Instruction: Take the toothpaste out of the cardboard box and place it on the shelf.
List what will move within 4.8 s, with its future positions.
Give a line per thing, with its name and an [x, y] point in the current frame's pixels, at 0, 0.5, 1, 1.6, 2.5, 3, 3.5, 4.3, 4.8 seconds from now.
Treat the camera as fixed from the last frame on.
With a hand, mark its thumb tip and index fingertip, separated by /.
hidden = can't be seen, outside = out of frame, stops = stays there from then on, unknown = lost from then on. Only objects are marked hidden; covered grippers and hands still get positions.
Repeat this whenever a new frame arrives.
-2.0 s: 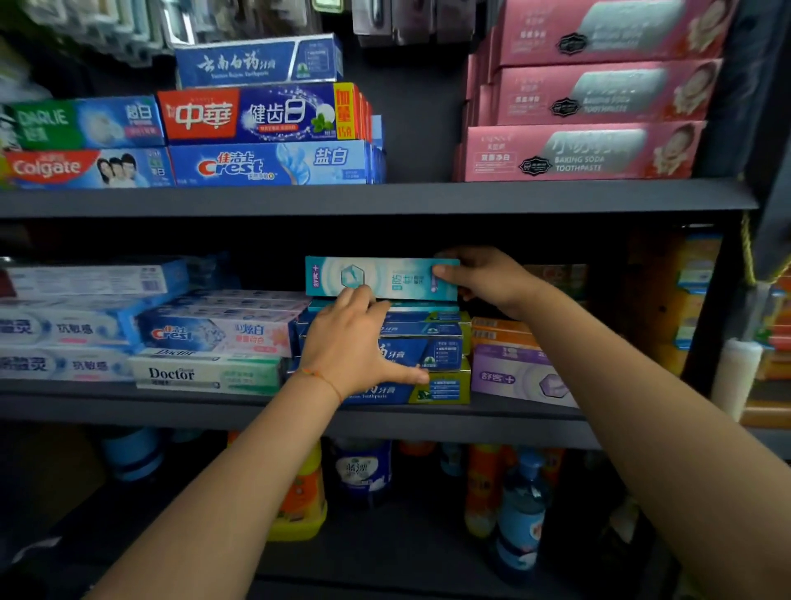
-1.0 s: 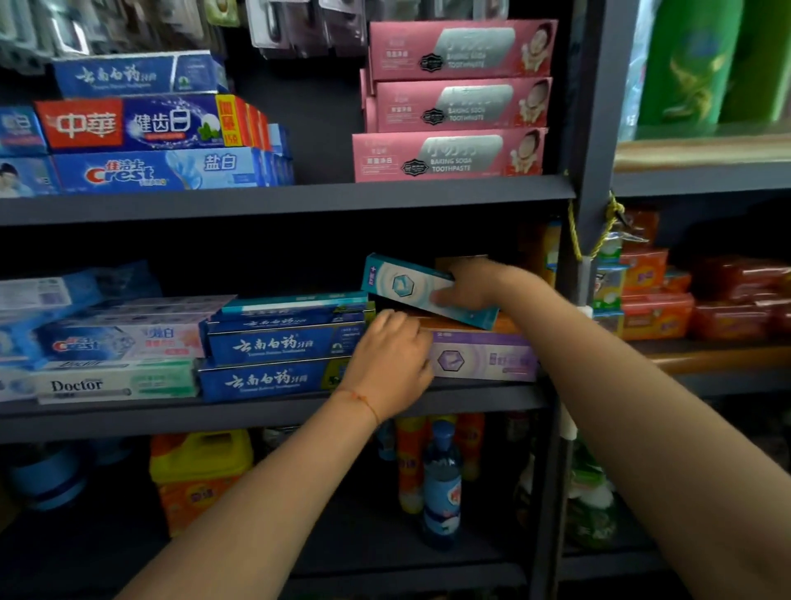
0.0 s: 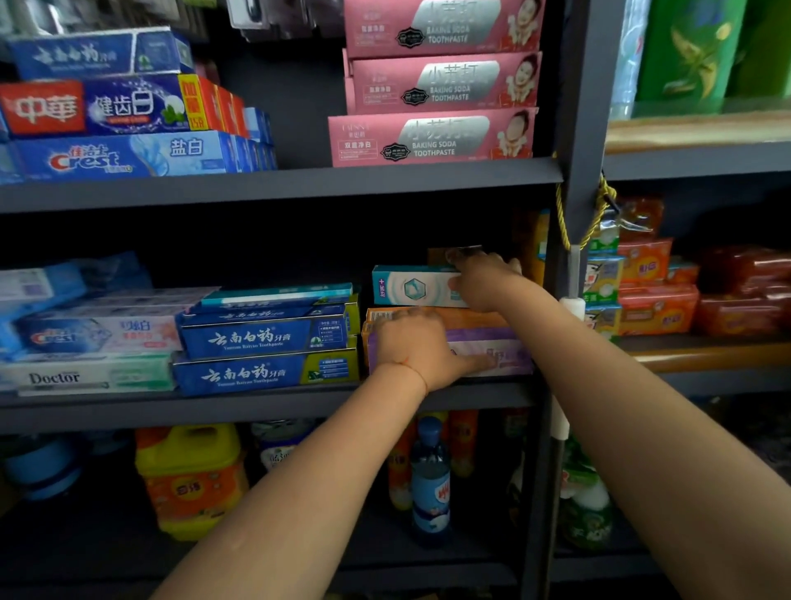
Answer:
teal and white toothpaste box: [435, 287] [432, 285] [435, 292] [423, 296] [423, 298] [423, 298] [423, 298] [424, 296] [432, 298]
left hand: [490, 357]/[429, 317] [463, 357]/[434, 308] [435, 357]/[416, 319] [444, 357]/[428, 326] [445, 354]/[439, 318] [441, 349]/[430, 314] [433, 353]/[403, 327] [358, 312]/[363, 309] [389, 300]/[382, 265]
right hand: [456, 277]/[456, 256] [446, 276]/[450, 255] [444, 284]/[446, 264] [487, 271]/[508, 275] [482, 294]/[484, 307] [457, 296]/[514, 278] [431, 350]/[483, 319] [405, 293]/[408, 265] [427, 285]/[422, 262]

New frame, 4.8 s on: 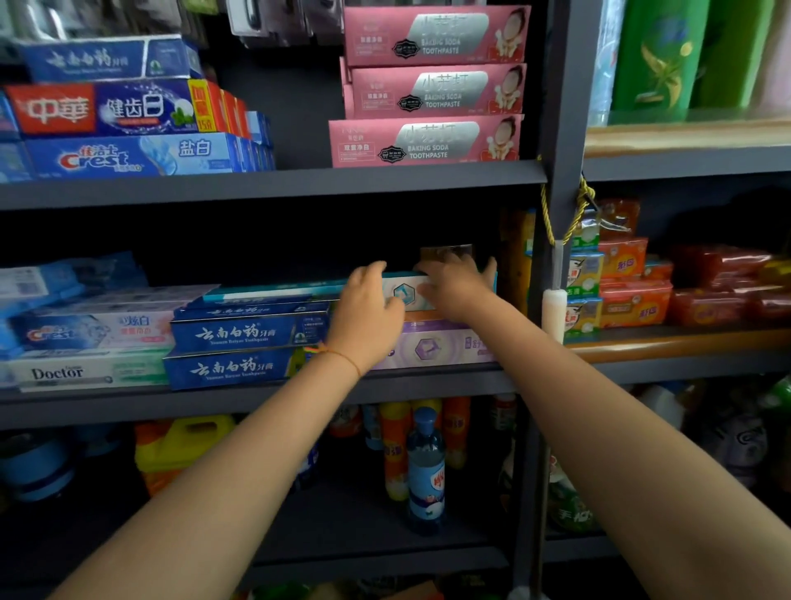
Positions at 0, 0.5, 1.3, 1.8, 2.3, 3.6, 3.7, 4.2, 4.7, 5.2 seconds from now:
teal and white toothpaste box: [426, 292] [427, 290] [426, 305] [425, 307] [428, 306] [430, 306] stops
left hand: [387, 294]/[380, 261] [411, 295]/[368, 256] [392, 339]/[370, 322] [388, 346]/[349, 325] [363, 348]/[345, 332] [363, 348]/[350, 333] [371, 353]/[353, 329] [382, 348]/[371, 327] [379, 345]/[370, 329] [276, 335]/[260, 306]
right hand: [421, 280]/[416, 259] [448, 288]/[462, 260] [425, 291]/[441, 270] [427, 322]/[436, 273] [453, 344]/[434, 270] [434, 296]/[450, 247] [438, 292]/[479, 240] [478, 320]/[517, 294] [473, 323]/[516, 292] [344, 312]/[344, 272]

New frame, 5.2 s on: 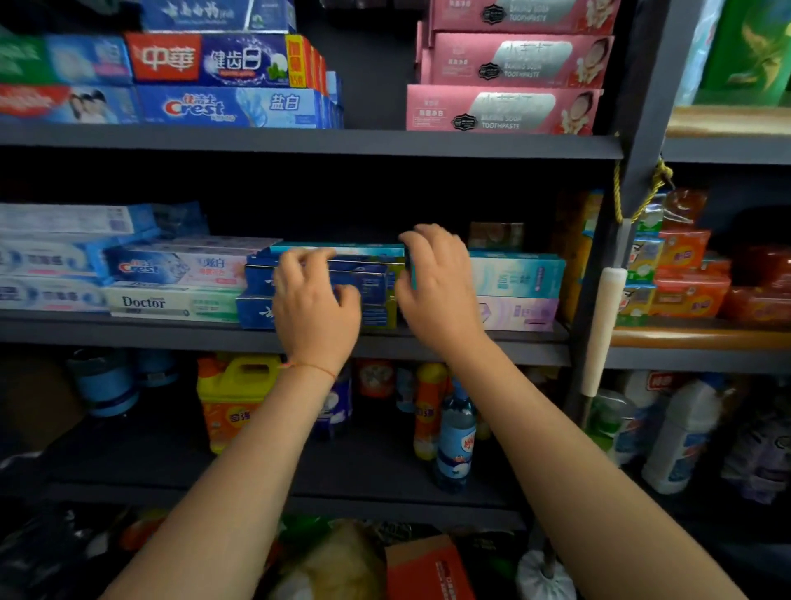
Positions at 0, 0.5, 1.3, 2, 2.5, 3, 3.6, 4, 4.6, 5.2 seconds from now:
dark blue Yunnan Baiyao toothpaste box: [334, 283] [311, 280] [335, 279] [328, 279] [327, 279] [323, 280] [332, 280] [327, 281] stops
left hand: [342, 286]/[329, 258] [253, 314]/[235, 292] [272, 317]/[254, 289] [269, 294]/[261, 271] [266, 286]/[261, 271] [265, 286]/[259, 269] [317, 290]/[314, 248] [316, 291]/[313, 253] [314, 291]/[312, 251] [335, 285]/[319, 255]
right hand: [406, 271]/[409, 234] [364, 281]/[356, 248] [383, 324]/[403, 303] [390, 291]/[400, 257] [395, 295]/[400, 261] [391, 292]/[396, 263] [382, 287]/[387, 249] [381, 290]/[387, 256] [392, 306]/[418, 302] [361, 237]/[362, 232]

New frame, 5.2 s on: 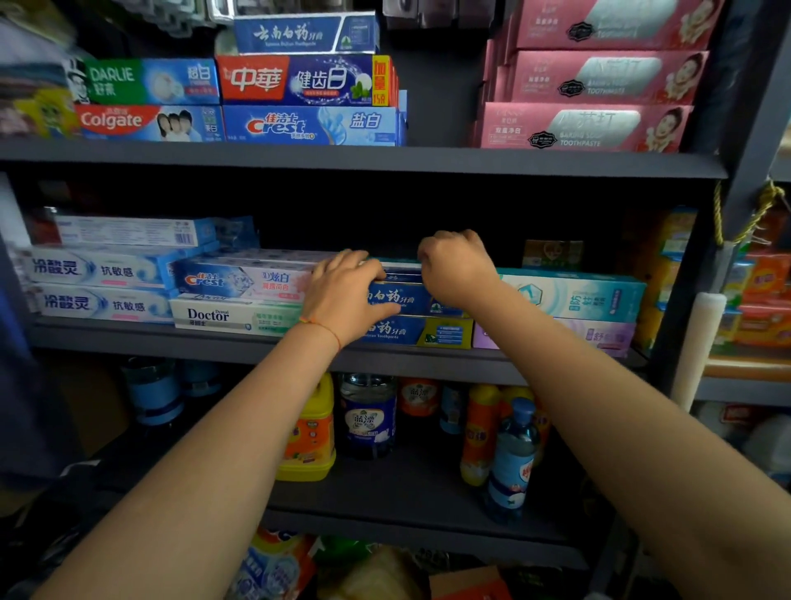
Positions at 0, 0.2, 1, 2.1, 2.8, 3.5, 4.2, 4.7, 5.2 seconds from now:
teal and white toothpaste box: [400, 262] [389, 263] [391, 261] [408, 238] [577, 238] [608, 268] [684, 272] stops
left hand: [399, 302]/[382, 271] [399, 306]/[379, 277] [399, 303]/[380, 274] [408, 299]/[381, 278] [505, 295]/[496, 262] [500, 288]/[490, 266] [492, 296]/[472, 242] [499, 287]/[485, 253] [498, 283]/[487, 257]
right hand: [425, 254]/[424, 249] [395, 255]/[399, 241] [402, 260]/[397, 253] [442, 260]/[430, 235] [569, 246]/[558, 226] [562, 263]/[540, 261] [515, 289]/[533, 259] [509, 291]/[527, 259] [546, 274]/[571, 261]

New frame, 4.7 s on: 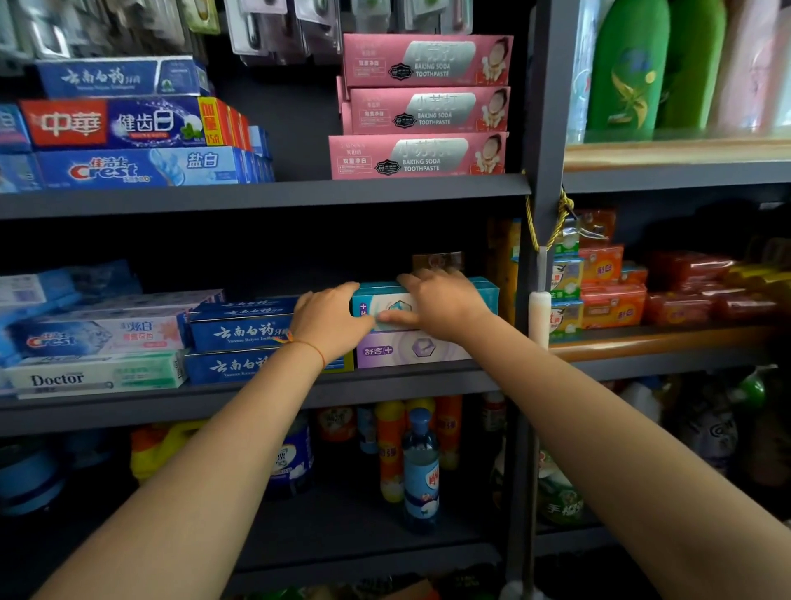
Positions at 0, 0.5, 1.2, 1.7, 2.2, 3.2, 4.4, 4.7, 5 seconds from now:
teal and white toothpaste box: [421, 306] [424, 309] [426, 310] [427, 310] [425, 309] [423, 308] [444, 305] stops
left hand: [370, 307]/[357, 275] [371, 303]/[361, 278] [378, 331]/[365, 282] [359, 323]/[362, 274] [357, 326]/[360, 275] [364, 321]/[361, 292] [285, 326]/[267, 276] [230, 327]/[225, 288] [222, 328]/[229, 294]
right hand: [381, 309]/[401, 275] [412, 289]/[440, 273] [420, 342]/[435, 273] [419, 325]/[471, 252] [442, 328]/[503, 307] [431, 325]/[492, 280] [329, 296]/[341, 275] [258, 329]/[297, 289] [254, 323]/[301, 298]

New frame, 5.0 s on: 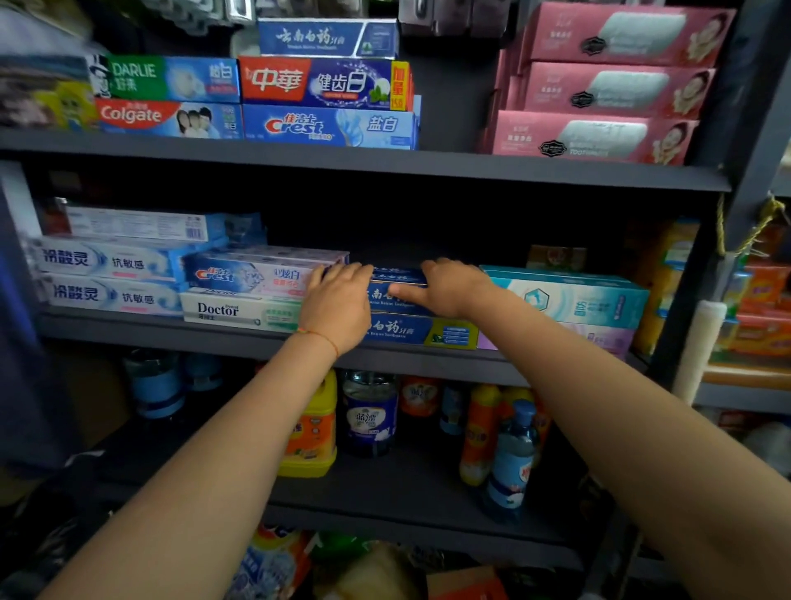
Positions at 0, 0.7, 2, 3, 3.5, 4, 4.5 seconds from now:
left hand: [361, 288]/[368, 256] [385, 303]/[371, 255] [325, 299]/[315, 255] [280, 318]/[250, 259] [282, 315]/[246, 258] stops
right hand: [390, 288]/[426, 271] [414, 327]/[426, 270] [362, 287]/[382, 239] [247, 288]/[290, 248] [244, 281]/[282, 244] [246, 287]/[270, 244] [258, 291]/[268, 247]

